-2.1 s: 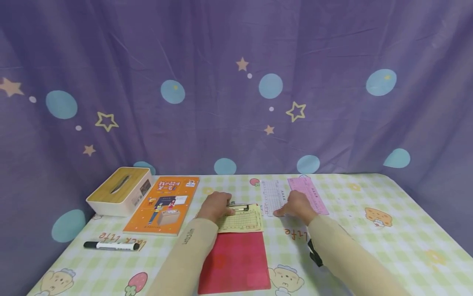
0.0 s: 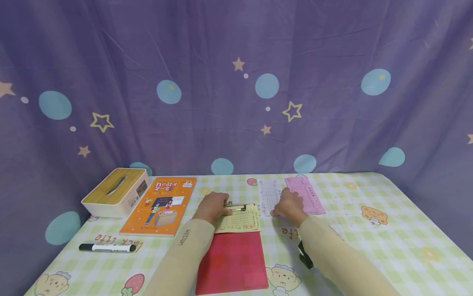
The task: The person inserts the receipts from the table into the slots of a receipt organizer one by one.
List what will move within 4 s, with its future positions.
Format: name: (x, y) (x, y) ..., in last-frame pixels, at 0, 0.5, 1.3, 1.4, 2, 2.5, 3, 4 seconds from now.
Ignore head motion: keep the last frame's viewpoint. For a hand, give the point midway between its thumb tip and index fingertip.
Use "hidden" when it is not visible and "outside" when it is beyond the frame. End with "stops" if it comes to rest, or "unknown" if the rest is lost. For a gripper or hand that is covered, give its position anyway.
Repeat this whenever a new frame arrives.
white paper receipt: (271, 197) (270, 197) (272, 194) (271, 193) (275, 195) (265, 207) (238, 231) (228, 230)
right hand: (273, 206) (272, 205) (275, 208) (275, 210) (287, 202) (282, 199) (250, 218) (236, 221)

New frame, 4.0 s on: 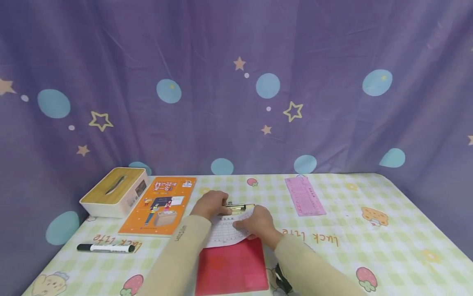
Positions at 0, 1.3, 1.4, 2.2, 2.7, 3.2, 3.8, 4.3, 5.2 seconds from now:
white paper receipt: (228, 230) (228, 223) (228, 223) (228, 223) (230, 223) (234, 222) stops
right hand: (236, 222) (234, 219) (234, 219) (234, 218) (237, 218) (245, 223) (292, 208) (314, 207) (309, 207)

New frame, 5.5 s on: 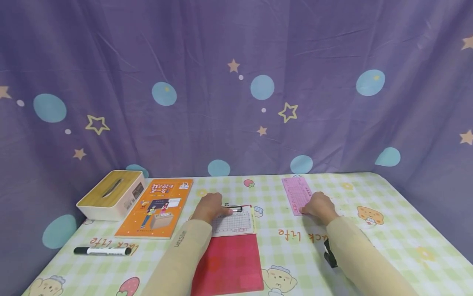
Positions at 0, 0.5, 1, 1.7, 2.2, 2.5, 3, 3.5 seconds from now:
pink paper receipt: (299, 195) (299, 195) (299, 194) (298, 194) (299, 190) (294, 191) (272, 210) (241, 230)
right hand: (303, 209) (305, 207) (307, 204) (304, 209) (310, 203) (307, 199) (288, 204) (259, 219)

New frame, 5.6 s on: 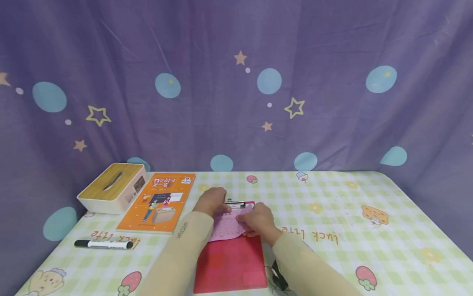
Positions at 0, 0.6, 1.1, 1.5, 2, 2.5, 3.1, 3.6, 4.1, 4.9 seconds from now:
right hand: (237, 219) (237, 216) (237, 215) (238, 214) (236, 214) (239, 220) (250, 226) (238, 217) stops

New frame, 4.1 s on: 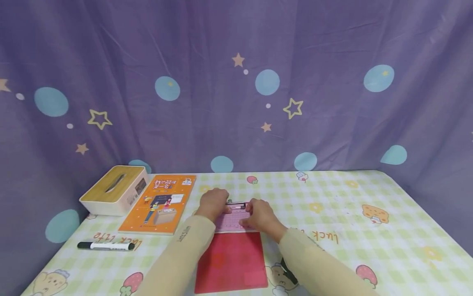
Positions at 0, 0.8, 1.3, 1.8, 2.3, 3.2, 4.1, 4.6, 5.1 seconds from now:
pink paper receipt: (232, 219) (231, 219) (229, 219) (228, 220) (228, 220) (227, 220) (252, 213) stops
red clipboard: (232, 247) (231, 246) (232, 247) (232, 246) (231, 246) (231, 246) (257, 236) (259, 237) (260, 239)
left hand: (223, 209) (217, 209) (210, 226) (212, 232) (213, 232) (218, 235) (243, 227) (246, 227) unknown
right hand: (239, 217) (239, 217) (239, 218) (237, 219) (234, 237) (233, 238) (261, 231) (262, 231) unknown

